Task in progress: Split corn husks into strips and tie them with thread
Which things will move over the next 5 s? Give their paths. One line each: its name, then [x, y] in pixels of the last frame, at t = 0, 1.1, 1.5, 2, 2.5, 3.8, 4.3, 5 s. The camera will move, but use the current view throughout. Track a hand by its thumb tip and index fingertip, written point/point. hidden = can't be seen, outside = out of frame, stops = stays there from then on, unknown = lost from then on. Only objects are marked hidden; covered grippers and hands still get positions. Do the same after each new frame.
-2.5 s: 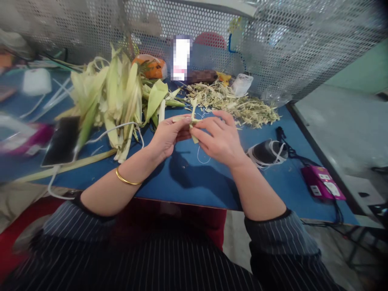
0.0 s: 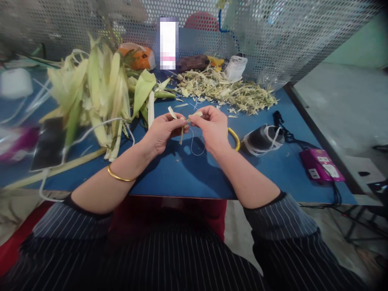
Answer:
small woven corn husk bundle: [185, 124] [184, 127] [184, 125] [184, 123] [182, 124] [177, 116] [178, 118] [178, 120]
left hand: [191, 121]/[185, 119] [190, 121]/[185, 124] [193, 122]/[186, 123] [186, 116]/[186, 118] [187, 120]/[184, 119] [183, 112]/[179, 116] [183, 114]/[180, 119] [185, 116]/[180, 119]
right hand: [190, 116]/[198, 114] [191, 120]/[192, 124] [191, 119]/[193, 122] [193, 117]/[193, 120] [191, 118]/[192, 121] [196, 127]/[192, 128] [198, 139]/[195, 140] [200, 142]/[198, 144]

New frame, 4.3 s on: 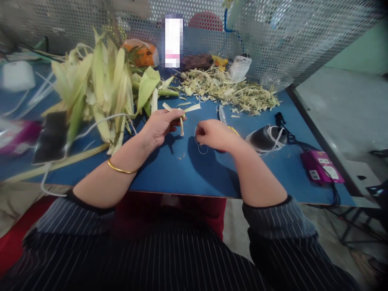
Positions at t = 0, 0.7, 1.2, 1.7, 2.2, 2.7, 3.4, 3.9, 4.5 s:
small woven corn husk bundle: [182, 116] [182, 118] [184, 120] [184, 119] [187, 119] [189, 122] [186, 122] [191, 131] [190, 117]
thin white thread: [198, 142] [197, 140] [193, 134] [191, 133] hidden hidden hidden hidden hidden
left hand: [188, 111]/[184, 116] [189, 114]/[184, 117] [190, 116]/[188, 119] [189, 114]/[186, 120] [190, 114]/[191, 118] [192, 117]/[191, 118] [191, 117]/[188, 117] [200, 129]/[196, 128] [196, 112]/[192, 113]
right hand: [201, 137]/[197, 138] [202, 141]/[201, 142] [202, 138]/[199, 140] [196, 137]/[193, 133] [200, 118]/[202, 121] [197, 120]/[195, 121] [196, 116]/[195, 121] [197, 119]/[199, 123] [192, 116]/[194, 120]

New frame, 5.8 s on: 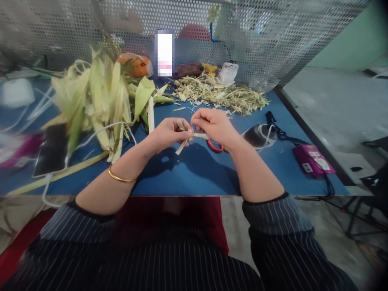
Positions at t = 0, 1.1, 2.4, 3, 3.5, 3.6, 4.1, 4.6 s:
small woven corn husk bundle: [187, 138] [179, 122] [191, 134] [179, 115] [178, 120] [178, 121] [188, 128] [175, 116]
thin white thread: [192, 127] [182, 123] [196, 125] [186, 122] hidden hidden hidden [183, 123]
left hand: [196, 136]/[191, 134] [185, 115]/[182, 116] [193, 137]/[193, 130] [183, 115]/[181, 113] [181, 120]/[181, 118] [183, 123]/[183, 123] [192, 131]/[185, 122] [178, 119]/[175, 117]
right hand: [193, 121]/[195, 127] [188, 122]/[186, 127] [197, 114]/[197, 118] [191, 127]/[193, 130] [186, 124]/[186, 131] [188, 122]/[187, 129] [191, 125]/[193, 128] [188, 126]/[189, 132]

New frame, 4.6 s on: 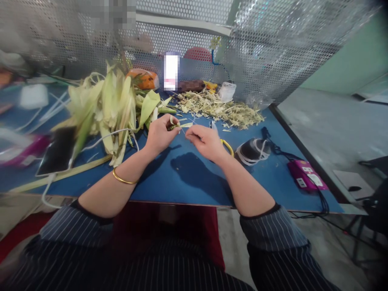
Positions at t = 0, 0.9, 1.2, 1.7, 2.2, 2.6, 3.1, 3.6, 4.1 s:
small woven corn husk bundle: [177, 126] [187, 154] [185, 156] [182, 156] [184, 155] [184, 156] [184, 156] [184, 154] [184, 152]
thin white thread: [184, 133] [186, 143] [186, 146] [186, 145] [186, 144] [188, 145] hidden hidden hidden
left hand: [179, 129]/[177, 127] [196, 159]/[189, 153] [177, 150]/[180, 152] [190, 146]/[184, 149] [191, 140]/[186, 144] [190, 148]/[188, 147] [189, 144]/[187, 145] [189, 144]/[187, 142] [184, 144]/[186, 143]
right hand: [189, 136]/[189, 142] [190, 142]/[190, 143] [191, 143]/[190, 145] [191, 144]/[190, 147] [190, 144]/[190, 147] [190, 142]/[190, 145] [190, 146]/[189, 146] [188, 149]/[192, 151] [191, 144]/[185, 139]

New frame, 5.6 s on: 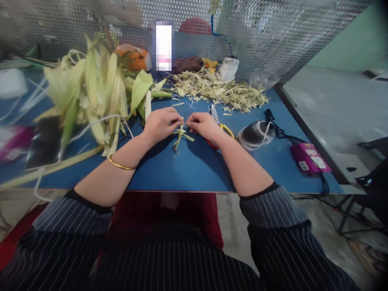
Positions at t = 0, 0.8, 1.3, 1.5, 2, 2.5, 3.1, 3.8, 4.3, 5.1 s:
left hand: [181, 122]/[183, 124] [174, 125]/[173, 128] [184, 119]/[181, 122] [184, 118]/[180, 121] [182, 122]/[180, 126] [182, 128]/[181, 132] [188, 132]/[185, 135] [186, 125]/[183, 126] [182, 129]/[183, 127] [178, 125]/[180, 125]
right hand: [186, 125]/[187, 127] [189, 118]/[193, 119] [188, 119]/[190, 119] [187, 120]/[190, 120] [187, 122]/[188, 123] [186, 125]/[187, 127] [185, 122]/[187, 126] [184, 127]/[188, 129] [188, 126]/[183, 120] [185, 128]/[180, 125]

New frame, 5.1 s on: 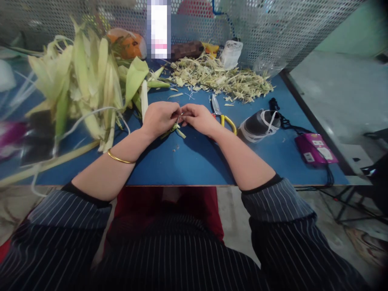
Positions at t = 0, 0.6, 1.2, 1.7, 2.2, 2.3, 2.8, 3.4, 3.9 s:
small woven corn husk bundle: [176, 128] [179, 124] [181, 123] [179, 123] [178, 122] [178, 123] [175, 117] [180, 125] [178, 115]
left hand: [176, 117]/[179, 118] [178, 115]/[180, 116] [178, 114]/[179, 114] [178, 113]/[180, 113] [180, 112]/[180, 113] [179, 111]/[177, 113] [174, 110]/[170, 113] [180, 109]/[174, 111] [171, 90]/[167, 94]
right hand: [184, 120]/[179, 117] [182, 118]/[182, 118] [184, 112]/[188, 114] [184, 108]/[188, 110] [186, 110]/[189, 113] [190, 112]/[192, 115] [184, 103]/[188, 109] [183, 111]/[187, 114] [182, 106]/[184, 110]

